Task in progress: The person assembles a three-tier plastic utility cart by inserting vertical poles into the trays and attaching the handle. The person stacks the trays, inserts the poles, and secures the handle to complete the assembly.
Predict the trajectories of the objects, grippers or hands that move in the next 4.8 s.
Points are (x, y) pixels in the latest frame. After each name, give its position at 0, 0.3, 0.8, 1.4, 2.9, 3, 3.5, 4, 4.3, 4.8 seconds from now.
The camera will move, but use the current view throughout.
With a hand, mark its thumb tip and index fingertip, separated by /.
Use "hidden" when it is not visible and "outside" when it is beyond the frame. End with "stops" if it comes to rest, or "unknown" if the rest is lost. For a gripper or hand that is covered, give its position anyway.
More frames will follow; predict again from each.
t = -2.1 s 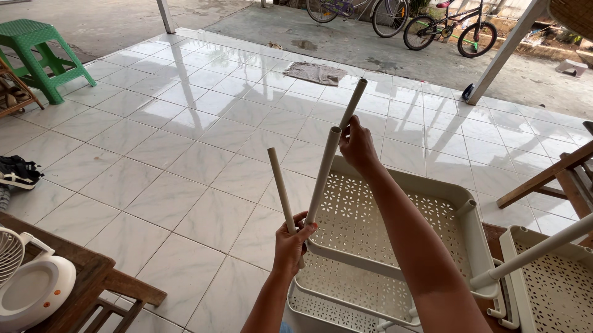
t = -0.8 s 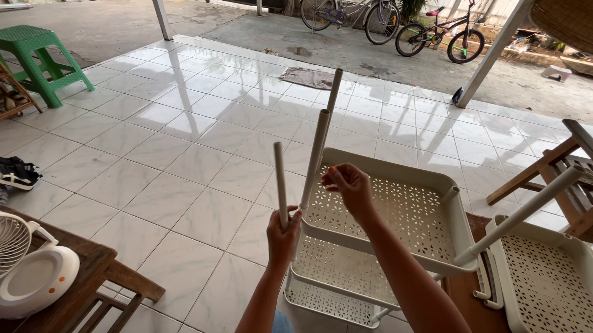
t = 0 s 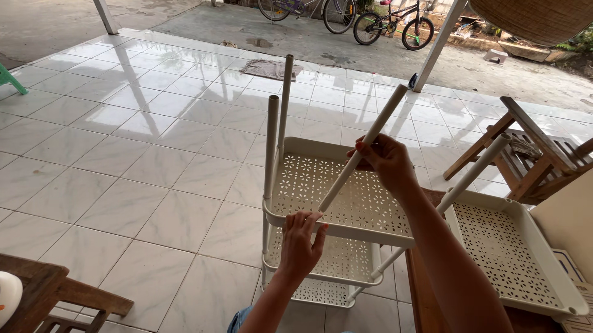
white cart pole: (361, 150) (378, 144) (527, 58) (463, 125) (446, 122) (446, 127) (446, 127) (445, 127) (442, 133) (442, 133)
left hand: (323, 225)/(320, 216) (332, 232)/(328, 223) (323, 225)/(321, 220) (355, 229)/(345, 228) (353, 229)/(343, 227) (353, 230)/(343, 229) (354, 229)/(343, 228) (353, 229)/(342, 227) (345, 227)/(337, 213) (264, 199)/(259, 184)
right hand: (363, 146)/(358, 144) (375, 141)/(370, 138) (516, 60)/(517, 56) (450, 131)/(454, 132) (430, 135)/(438, 136) (431, 139)/(437, 138) (417, 165)/(419, 158) (413, 164)/(418, 166) (437, 179)/(426, 178) (411, 212)/(418, 202)

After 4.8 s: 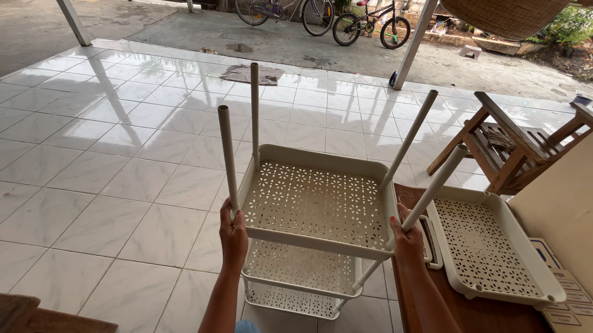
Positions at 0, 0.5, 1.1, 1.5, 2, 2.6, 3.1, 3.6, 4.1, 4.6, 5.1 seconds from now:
perforated plastic tray: (487, 245) (487, 245) (496, 238) (499, 236) (512, 186) (492, 57) (376, 76) (357, 96) (355, 93) (312, 100) (278, 108)
left hand: (239, 211)/(234, 195) (242, 213)/(238, 197) (241, 214)/(237, 199) (240, 214)/(236, 199) (241, 214)/(237, 200) (242, 213)/(237, 198) (247, 213)/(239, 198) (246, 214)/(237, 199) (243, 197)/(229, 179) (240, 123)/(230, 103) (242, 123)/(231, 100)
right hand: (392, 215)/(399, 203) (403, 216)/(400, 204) (450, 267)/(460, 259) (455, 267)/(461, 262) (474, 230)/(486, 230) (521, 148)/(526, 133) (481, 152)/(479, 142) (477, 154)/(471, 142) (474, 155)/(471, 143) (441, 158)/(451, 118) (354, 133)/(369, 109)

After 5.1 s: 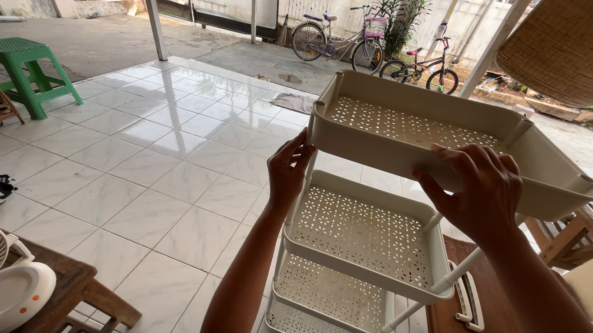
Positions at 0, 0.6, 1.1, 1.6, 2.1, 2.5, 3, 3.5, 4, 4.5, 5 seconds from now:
tiered plastic utility cart: (361, 245) (359, 247) (369, 244) (365, 246) (390, 243) (389, 242) (388, 241) (386, 240) (405, 240) (407, 235) (361, 232)
perforated plastic tray: (431, 137) (434, 138) (423, 137) (417, 134) (434, 136) (428, 134) (428, 135) (428, 135) (434, 137) (432, 133) (409, 140)
left hand: (312, 148)/(307, 128) (313, 147)/(310, 129) (310, 147)/(303, 120) (312, 144)/(300, 123) (420, 172)/(399, 149) (409, 168)/(388, 148) (410, 171)/(390, 150) (409, 172)/(389, 150) (410, 173)/(392, 153) (412, 175)/(395, 153) (291, 34)/(272, 5)
right hand: (417, 172)/(436, 154) (415, 177)/(431, 155) (576, 212)/(556, 205) (579, 198)/(523, 211) (581, 197)/(526, 216) (576, 194)/(524, 222) (564, 197)/(528, 223) (562, 200)/(524, 219) outside/(571, 179) (562, 104)/outside (515, 129)/(564, 107)

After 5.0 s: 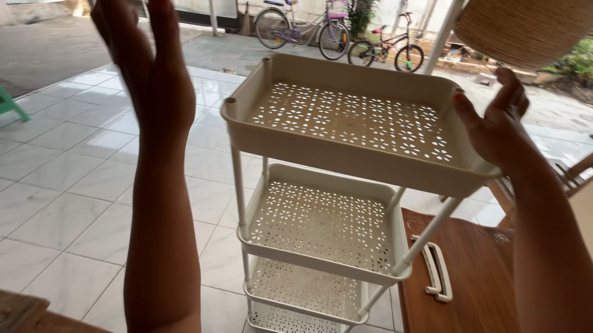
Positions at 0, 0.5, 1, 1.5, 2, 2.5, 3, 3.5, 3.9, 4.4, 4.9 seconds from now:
tiered plastic utility cart: (324, 222) (316, 221) (317, 224) (319, 224) (320, 228) (322, 223) (327, 225) (328, 217) (338, 217) (337, 221) (332, 216)
perforated plastic tray: (357, 122) (357, 123) (356, 122) (352, 122) (354, 125) (354, 121) (360, 123) (357, 115) (370, 114) (370, 113) (364, 111)
left hand: (171, 22)/outside (253, 77)/(217, 56) (217, 102)/(252, 128) (220, 104)/(249, 128) (224, 135)/(235, 139) (240, 195)/(242, 182) (243, 208)/(241, 198) (306, 231)/(276, 222) (304, 239)/(285, 207) (291, 230)/(279, 214) (332, 276)/(312, 251)
right hand: (455, 100)/(503, 71) (458, 104)/(507, 76) (457, 114)/(507, 88) (526, 140)/(481, 135) (486, 189)/(453, 213) (456, 222)/(429, 242) (449, 239)/(422, 254) (412, 248)/(392, 256) (357, 253)/(343, 265) (403, 236)/(416, 225) (399, 239)/(388, 244)

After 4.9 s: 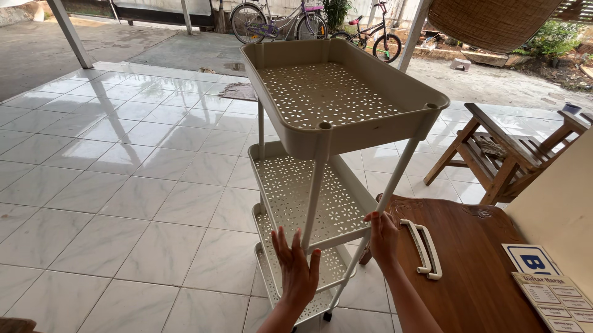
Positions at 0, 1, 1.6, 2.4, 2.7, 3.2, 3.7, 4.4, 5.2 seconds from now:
tiered plastic utility cart: (313, 194) (303, 197) (303, 206) (290, 213) (291, 195) (301, 199) (303, 201) (294, 194) (296, 193)
perforated plastic tray: (335, 94) (322, 96) (321, 97) (316, 93) (316, 99) (319, 100) (325, 101) (312, 97) (311, 92)
left hand: (317, 250)/(297, 229) (332, 192)/(298, 150) (350, 173)/(359, 124) (366, 184)/(349, 127) (254, 113)/(242, 93) (272, 151)/(236, 119) (338, 239)/(335, 215) (321, 242)/(311, 212) (231, 210)/(218, 187)
right hand: (376, 212)/(367, 219) (343, 216)/(347, 200) (349, 181)/(352, 167) (358, 142)/(362, 131) (360, 146)/(365, 135) (360, 146)/(366, 134) (404, 186)/(409, 144) (342, 214)/(341, 213) (287, 249)/(289, 225)

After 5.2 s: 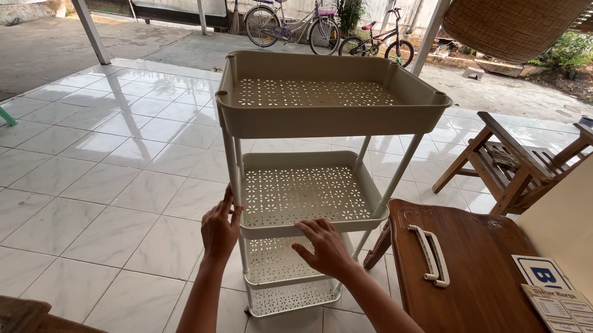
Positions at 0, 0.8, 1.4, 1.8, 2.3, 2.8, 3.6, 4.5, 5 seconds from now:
perforated plastic tray: (324, 94) (312, 93) (316, 93) (313, 100) (312, 98) (310, 100) (315, 99) stops
left hand: (242, 207)/(230, 184) (341, 149)/(339, 114) (404, 143)/(417, 113) (398, 153)/(407, 121) (398, 154)/(408, 122) (399, 158)/(409, 129) (399, 164)/(410, 130) (217, 23)/outside outside
right hand: (295, 247)/(298, 224) (409, 150)/(406, 138) (406, 164)/(406, 148) (403, 158)/(414, 137) (402, 156)/(410, 137) (402, 155)/(407, 141) (460, 25)/(460, 13) (386, 96)/(409, 65) (387, 99)/(415, 64)

